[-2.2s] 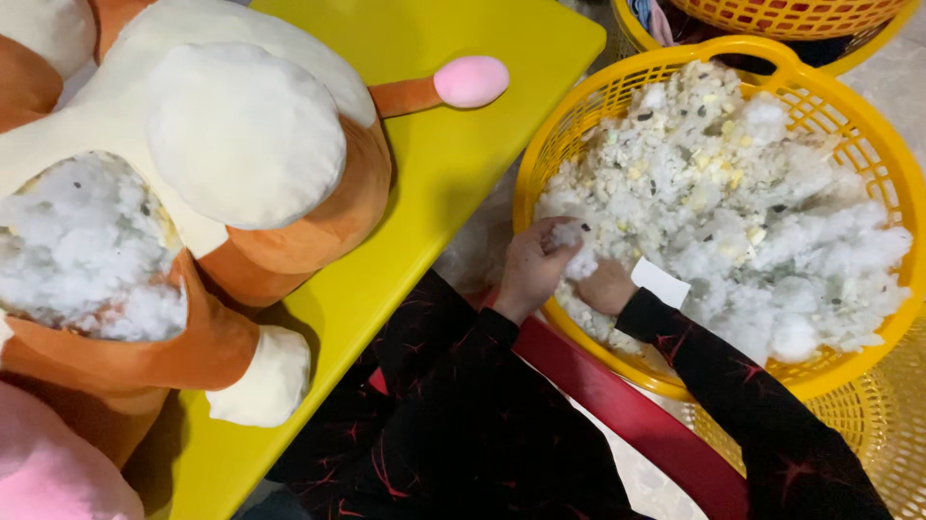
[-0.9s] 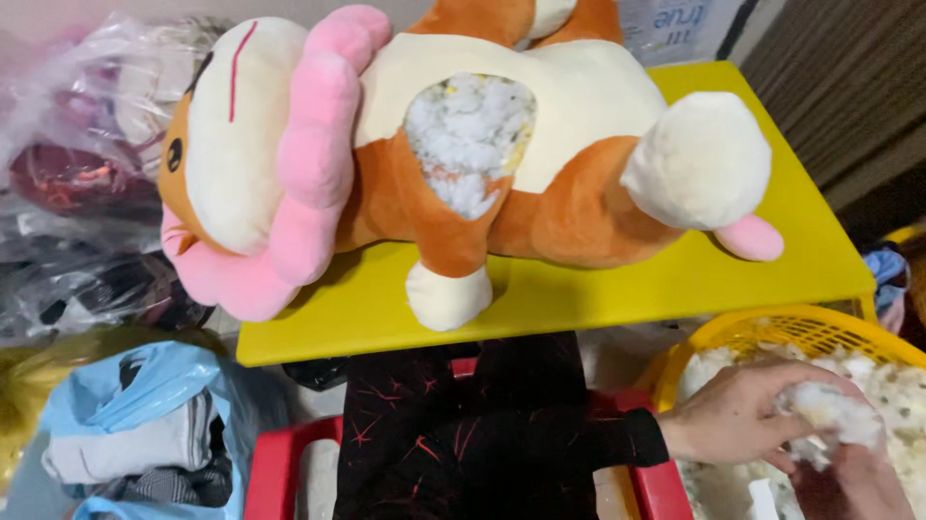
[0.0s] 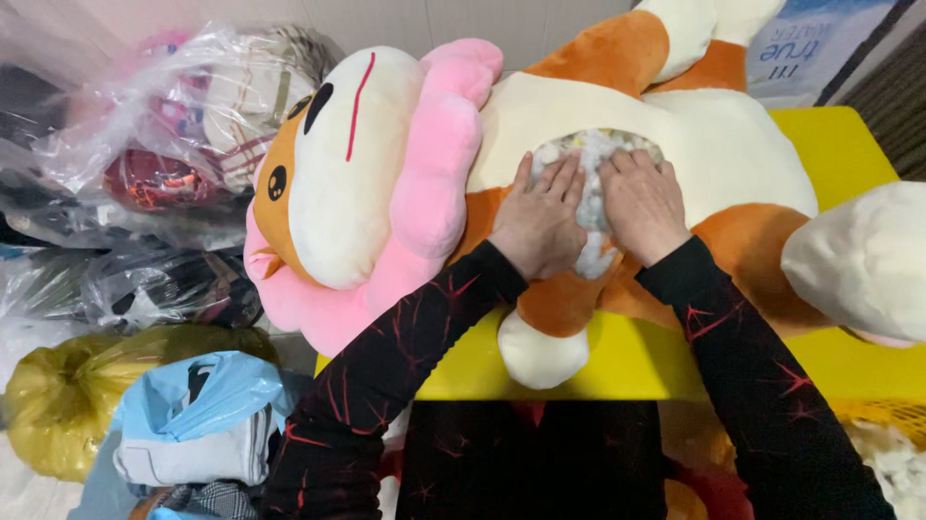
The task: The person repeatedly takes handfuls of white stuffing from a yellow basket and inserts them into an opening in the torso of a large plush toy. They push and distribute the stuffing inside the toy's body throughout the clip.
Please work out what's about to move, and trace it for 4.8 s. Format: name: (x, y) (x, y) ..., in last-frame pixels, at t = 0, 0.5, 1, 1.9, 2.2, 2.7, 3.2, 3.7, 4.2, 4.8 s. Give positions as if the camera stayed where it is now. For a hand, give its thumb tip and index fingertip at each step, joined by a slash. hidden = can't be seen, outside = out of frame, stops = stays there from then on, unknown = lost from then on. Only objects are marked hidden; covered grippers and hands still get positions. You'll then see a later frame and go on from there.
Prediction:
orange and cream plush lion with pink mane: (557, 195) (559, 189) (569, 190) (564, 199) (564, 205) (562, 215) (566, 212) (567, 213) (564, 212) (554, 218)
handful of white stuffing: (592, 195) (602, 178) hidden hidden hidden hidden hidden hidden hidden hidden
left hand: (575, 228)/(576, 170) (582, 198)/(569, 159) (579, 154)/(592, 103) (535, 112)/(527, 59) (565, 122)/(543, 85) (610, 172)/(570, 60) (548, 118)/(544, 25) (556, 107)/(544, 69) (609, 134)/(564, 42) (536, 113)/(531, 55)
right hand: (614, 193)/(610, 182) (622, 168)/(636, 134) (640, 166)/(677, 82) (610, 136)/(624, 100) (601, 93)/(621, 96) (614, 133)/(616, 94) (599, 146)/(628, 98) (624, 130)/(635, 86) (610, 153)/(677, 55) (614, 136)/(682, 70)

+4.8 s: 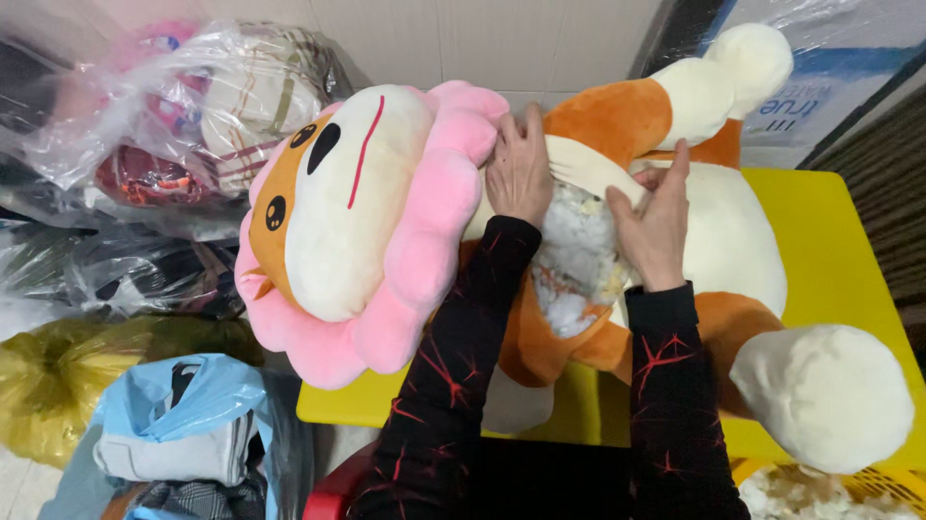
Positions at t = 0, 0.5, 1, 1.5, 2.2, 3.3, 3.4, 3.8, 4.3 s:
orange and cream plush lion with pink mane: (550, 238) (561, 235) (520, 229) (520, 229) (520, 229) (520, 229) (520, 229) (545, 224) (556, 225)
handful of white stuffing: hidden hidden hidden hidden outside outside outside (609, 213) (592, 229)
left hand: (536, 157)/(534, 100) (613, 172)/(568, 93) (766, 461)/(790, 450) outside outside outside outside/(783, 511) (591, 260)/(607, 197) (549, 279)/(586, 233)
right hand: (613, 190)/(690, 134) (635, 273)/(697, 221) outside outside outside outside outside/(758, 510) (621, 247)/(627, 243) (619, 256)/(611, 201)

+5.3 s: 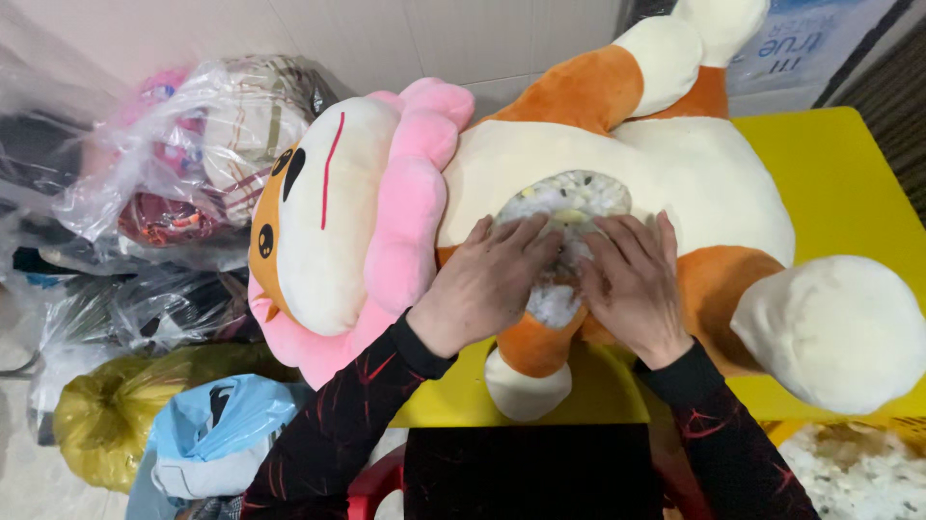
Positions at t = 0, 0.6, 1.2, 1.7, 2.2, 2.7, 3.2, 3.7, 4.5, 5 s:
orange and cream plush lion with pink mane: (543, 224) (524, 224) (532, 215) (532, 215) (532, 215) (532, 215) (535, 214) (540, 215) (541, 224) (510, 236)
handful of white stuffing: hidden hidden hidden outside outside (667, 405) (570, 219) hidden hidden hidden
left hand: (529, 279)/(553, 232) (556, 255)/(563, 197) outside outside outside (641, 400)/(677, 376) (559, 272)/(568, 225) (552, 246)/(531, 229) (593, 278)/(612, 234) (613, 283)/(631, 248)
right hand: (581, 263)/(585, 236) (583, 251)/(596, 218) outside outside outside (686, 424)/(683, 385) (591, 244)/(587, 211) (561, 248)/(596, 243) (614, 290)/(624, 250) (649, 388)/(649, 357)

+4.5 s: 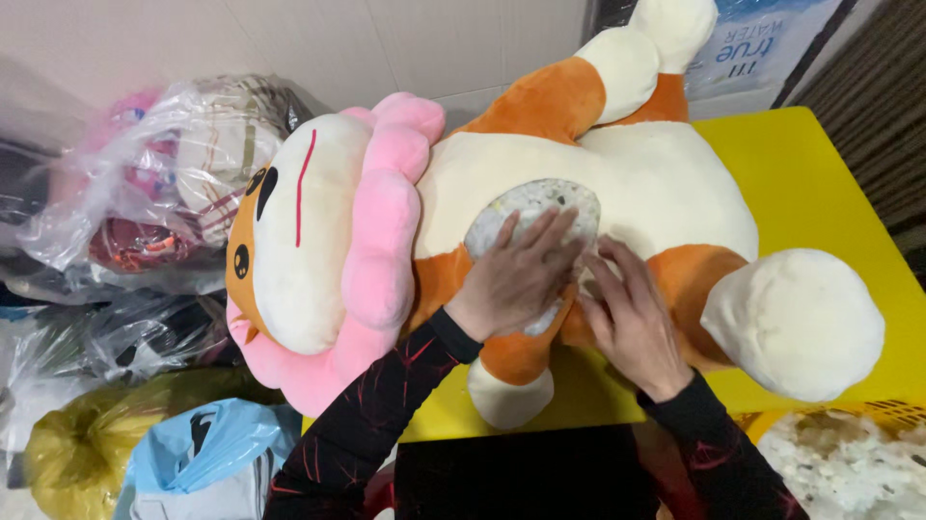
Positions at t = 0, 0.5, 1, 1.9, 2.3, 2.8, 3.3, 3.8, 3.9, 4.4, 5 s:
orange and cream plush lion with pink mane: (514, 231) (485, 245) (484, 218) (484, 218) (484, 218) (519, 219) (529, 232) (528, 217) (523, 219) (522, 217) (520, 230)
handful of white stuffing: hidden hidden outside outside outside (532, 196) (513, 217) hidden hidden hidden hidden
left hand: (560, 284)/(577, 239) (580, 288)/(596, 252) outside outside outside (531, 241)/(534, 203) (522, 261)/(511, 214) (511, 247)/(494, 222) (514, 248)/(497, 220) (509, 208)/(485, 150) (484, 176)/(455, 101)
right hand: (581, 296)/(588, 255) (622, 393)/(621, 362) outside outside outside/(878, 507) (560, 231)/(559, 198) (533, 250)/(513, 208) (547, 201)/(545, 198) (543, 203)/(540, 196) (547, 200)/(586, 140) (548, 136)/(582, 118)

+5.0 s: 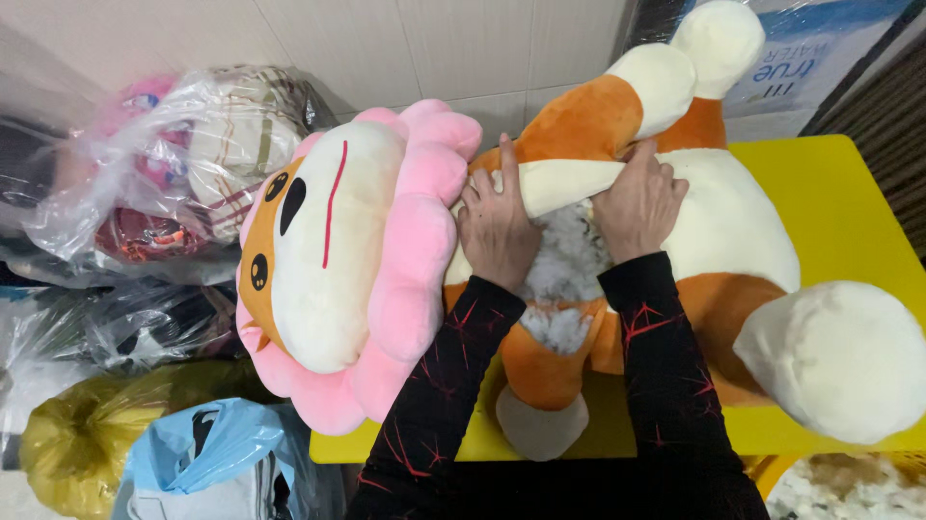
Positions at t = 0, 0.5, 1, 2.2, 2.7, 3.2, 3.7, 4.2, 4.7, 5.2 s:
left hand: (526, 213)/(505, 135) (573, 156)/(516, 102) (554, 154)/(529, 163) (527, 192)/(509, 162) (522, 181)/(513, 165) (553, 149)/(505, 122) (564, 206)/(521, 133) (542, 173)/(522, 170) (565, 189)/(536, 135) (564, 167)/(525, 135)
right hand: (594, 172)/(632, 155) (608, 178)/(611, 152) (583, 129)/(625, 105) (592, 187)/(614, 138) (559, 165)/(630, 96) (570, 167)/(634, 95) (579, 167)/(631, 87) (583, 171)/(636, 102) (581, 171)/(583, 139) (590, 151)/(602, 136)

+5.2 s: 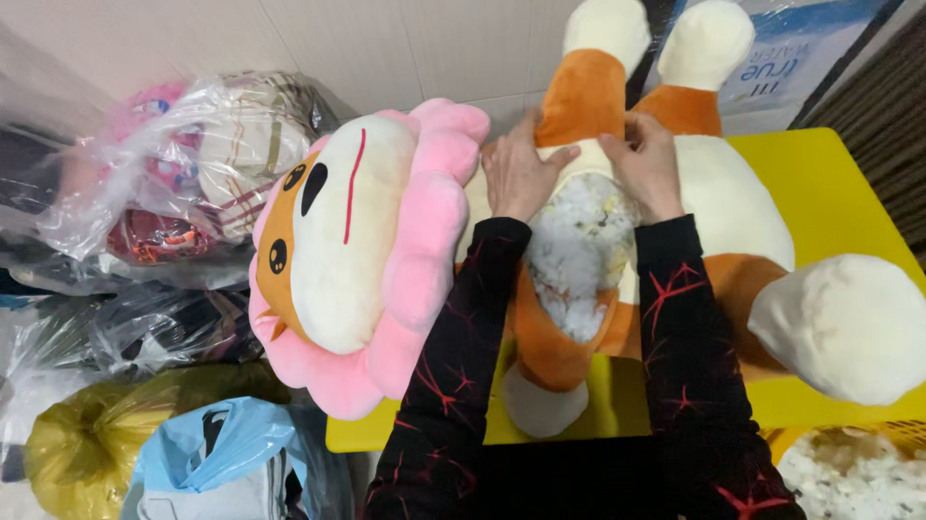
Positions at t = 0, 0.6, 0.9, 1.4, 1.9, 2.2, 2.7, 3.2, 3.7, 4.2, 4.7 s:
left hand: (574, 154)/(536, 124) (578, 179)/(525, 124) (571, 180)/(530, 112) (554, 154)/(547, 148) (569, 150)/(553, 139) (576, 157)/(562, 156) (568, 147)/(559, 130) (568, 142)/(538, 109) (539, 170)/(536, 103) (551, 171)/(529, 126) (532, 159)/(509, 124)
right hand: (598, 139)/(609, 125) (591, 170)/(641, 101) (612, 166)/(660, 93) (586, 145)/(595, 117) (591, 150)/(606, 101) (588, 135)/(604, 107) (595, 145)/(607, 104) (606, 130)/(620, 127) (592, 182)/(642, 115) (600, 183)/(651, 87) (563, 155)/(633, 89)

